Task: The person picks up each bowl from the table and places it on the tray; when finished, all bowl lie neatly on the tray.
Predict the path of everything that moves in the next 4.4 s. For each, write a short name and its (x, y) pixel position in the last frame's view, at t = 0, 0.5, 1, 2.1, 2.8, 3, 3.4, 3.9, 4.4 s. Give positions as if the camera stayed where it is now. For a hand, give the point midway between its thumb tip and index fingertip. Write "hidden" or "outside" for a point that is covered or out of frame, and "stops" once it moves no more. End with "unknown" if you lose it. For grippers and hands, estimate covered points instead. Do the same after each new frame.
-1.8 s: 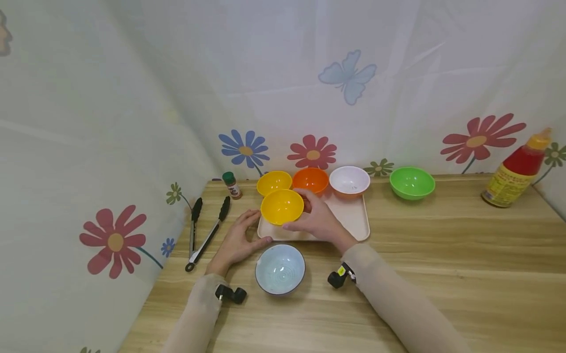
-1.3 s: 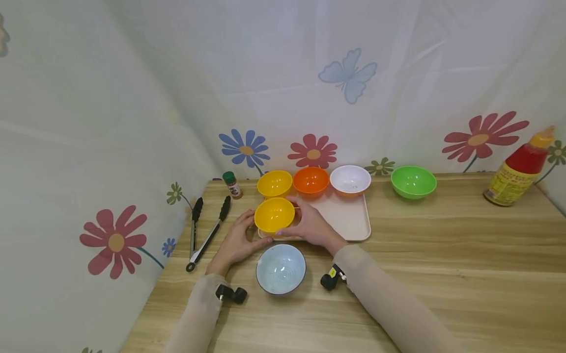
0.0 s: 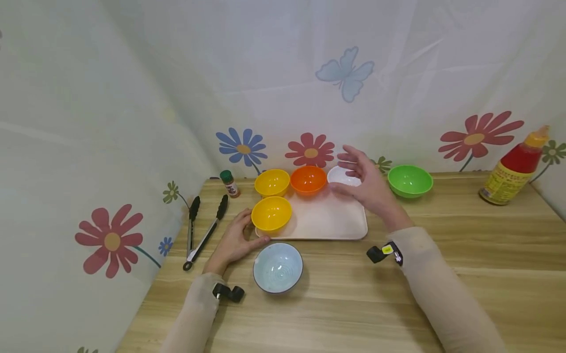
green plastic bowl: (410, 181) (410, 181) (410, 181) (411, 181) (412, 173) (405, 169) (386, 162) (361, 166) (344, 172)
right hand: (329, 166) (379, 149) (428, 144) (407, 179) (407, 172) (400, 168) (382, 163) (358, 167) (342, 173)

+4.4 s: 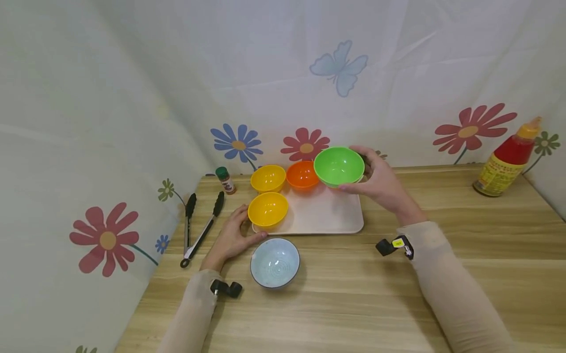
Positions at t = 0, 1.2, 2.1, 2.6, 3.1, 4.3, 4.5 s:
green plastic bowl: (339, 168) (310, 199) (307, 208) stops
right hand: (338, 168) (309, 198) (306, 204) (312, 191) (304, 183) (274, 240) (274, 249)

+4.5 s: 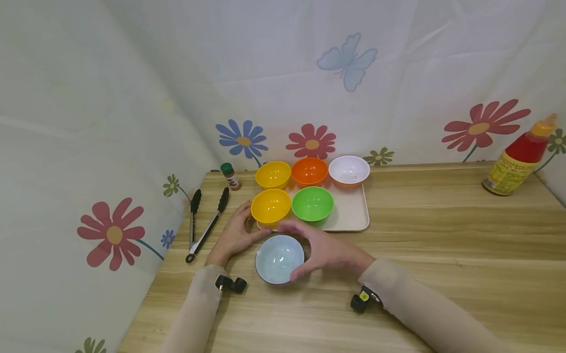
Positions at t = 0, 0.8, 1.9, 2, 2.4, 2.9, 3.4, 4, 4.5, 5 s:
light blue ceramic bowl: (279, 260) (280, 260) (286, 239) (290, 231) (311, 202) (342, 177) (357, 174) (362, 187) (358, 198) (356, 204)
right hand: (279, 246) (279, 253) (285, 233) (289, 227) (310, 201) (339, 179) (354, 176) (358, 188) (355, 197) (354, 201)

